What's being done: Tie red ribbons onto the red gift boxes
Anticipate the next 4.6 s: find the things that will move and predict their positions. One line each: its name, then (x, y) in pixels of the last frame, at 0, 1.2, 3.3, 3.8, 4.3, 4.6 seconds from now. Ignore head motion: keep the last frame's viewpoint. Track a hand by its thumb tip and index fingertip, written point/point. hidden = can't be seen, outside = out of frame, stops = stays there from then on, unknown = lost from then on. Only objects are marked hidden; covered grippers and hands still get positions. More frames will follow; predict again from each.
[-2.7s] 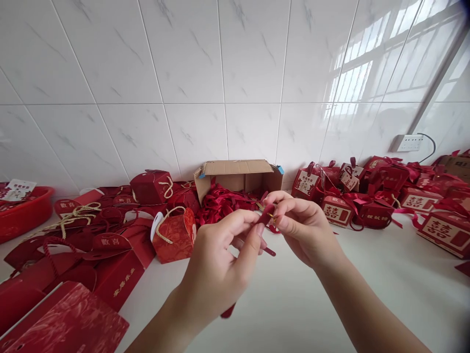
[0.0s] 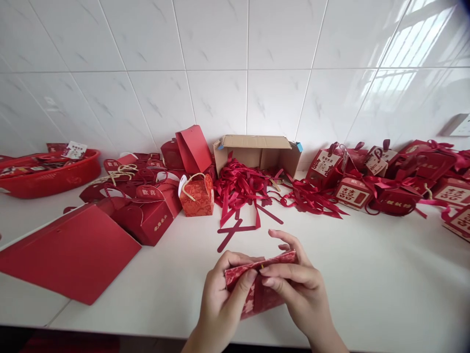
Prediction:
red gift box with gold pattern: (258, 287) (272, 328) (276, 321) (275, 322) (277, 324) (267, 309)
dark red ribbon handle strap: (258, 292) (233, 297) (232, 343) (238, 341) outside outside
small gold fastener pin: hidden (262, 330) (268, 325) (271, 321) (275, 332) hidden
right hand: (264, 278)/(262, 277) (275, 352)/(290, 347) (286, 342)/outside (282, 342)/(298, 337) outside/(309, 352) (274, 350)/(267, 315)

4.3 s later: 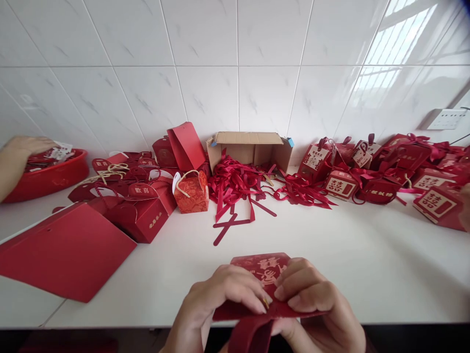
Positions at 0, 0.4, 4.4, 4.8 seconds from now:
red gift box with gold pattern: (261, 281) (253, 273) hidden hidden
small bunch of red satin ribbons: (305, 192) (305, 192) (309, 152) (324, 151)
right hand: (272, 323)/(294, 317) (265, 320)/(258, 290) (321, 134)/(319, 136) (343, 133)/(339, 126)

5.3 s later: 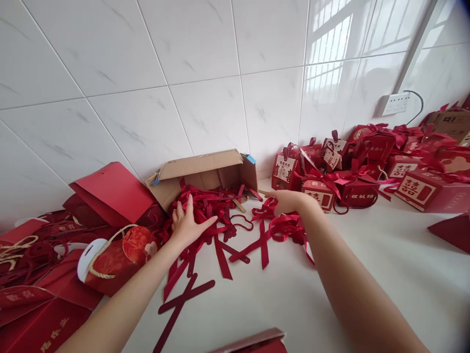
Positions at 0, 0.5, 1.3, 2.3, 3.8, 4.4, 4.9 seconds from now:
small bunch of red satin ribbons: (285, 224) (282, 228) (288, 236) stops
large pile of red satin ribbons: (200, 214) (195, 223) (191, 248) (185, 252) (44, 297) stops
dark red ribbon handle strap: hidden hidden hidden hidden (143, 352) outside (200, 304)
small gold fastener pin: hidden hidden hidden hidden hidden outside (228, 254)
left hand: (215, 216)/(189, 195) (210, 235)/(208, 231) (211, 217)/(208, 211) (205, 218)/(195, 211) (138, 330)/(146, 319) (140, 320)/(134, 352) (176, 322)/(174, 277)
right hand: (276, 216)/(264, 204) (257, 230)/(250, 222) (257, 226)/(254, 220) (259, 214)/(257, 206) (178, 335)/outside (171, 345)/outside (224, 261)/(229, 267)

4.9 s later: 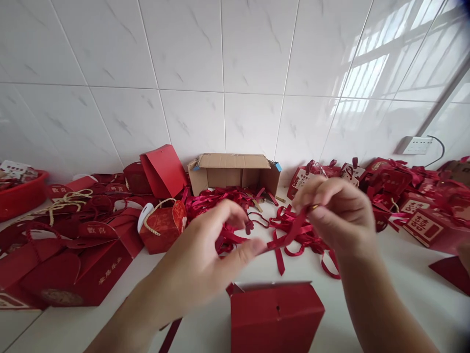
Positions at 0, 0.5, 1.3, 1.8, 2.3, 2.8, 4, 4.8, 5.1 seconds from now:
plain red gift box: (275, 317) (261, 273) (247, 240) (249, 232) (249, 235) (258, 237) (265, 222) (246, 233) (249, 231)
dark red ribbon handle strap: (292, 231) (435, 319) (259, 239) (245, 236) (245, 236) (250, 242) (256, 229) (208, 238) (222, 249)
small gold fastener pin: (315, 207) (291, 213) (254, 223) (255, 207) (255, 210) (258, 214) (279, 216) (253, 247) (252, 247)
left hand: (258, 249)/(252, 226) (259, 247)/(255, 213) (237, 205)/(238, 201) (243, 210)/(245, 208) (242, 211)/(245, 207) (245, 225)/(249, 219) (253, 228)/(252, 203) (208, 218)/(185, 192) (219, 229)/(237, 229)
right hand: (308, 212)/(319, 212) outside/(446, 215) (266, 231)/(256, 239) (267, 214)/(258, 222) (264, 214)/(258, 222) (264, 219)/(275, 199) (281, 223)/(308, 220) (258, 249)/(272, 247) (258, 248)/(273, 249)

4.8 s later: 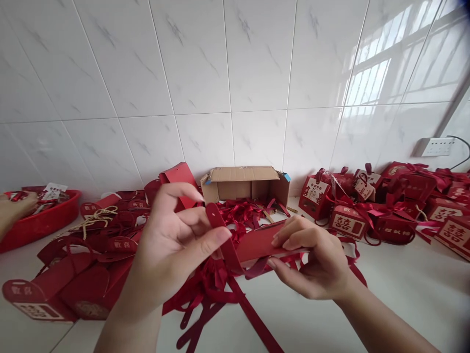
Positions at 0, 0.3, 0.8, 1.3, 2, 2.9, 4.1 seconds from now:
plain red gift box: (261, 245) (263, 243) (268, 242) (271, 247) (273, 238) (270, 230) (275, 285)
dark red ribbon handle strap: (228, 250) (240, 261) (244, 246) (242, 246) (245, 249) (277, 270) (254, 220)
small gold fastener pin: (269, 259) (268, 258) (274, 248) (274, 247) (275, 241) hidden (266, 226)
left hand: (227, 232)/(208, 209) (236, 241)/(252, 242) (258, 236)/(267, 228) (254, 234)/(265, 229) (260, 241)/(268, 236) (264, 257)/(287, 254) (263, 228)/(260, 230)
right hand: (274, 261)/(287, 259) (274, 260)/(288, 260) (278, 253)/(292, 249) (277, 252)/(292, 246) (279, 248)/(296, 241) (286, 250)/(297, 252) (265, 242)/(264, 227)

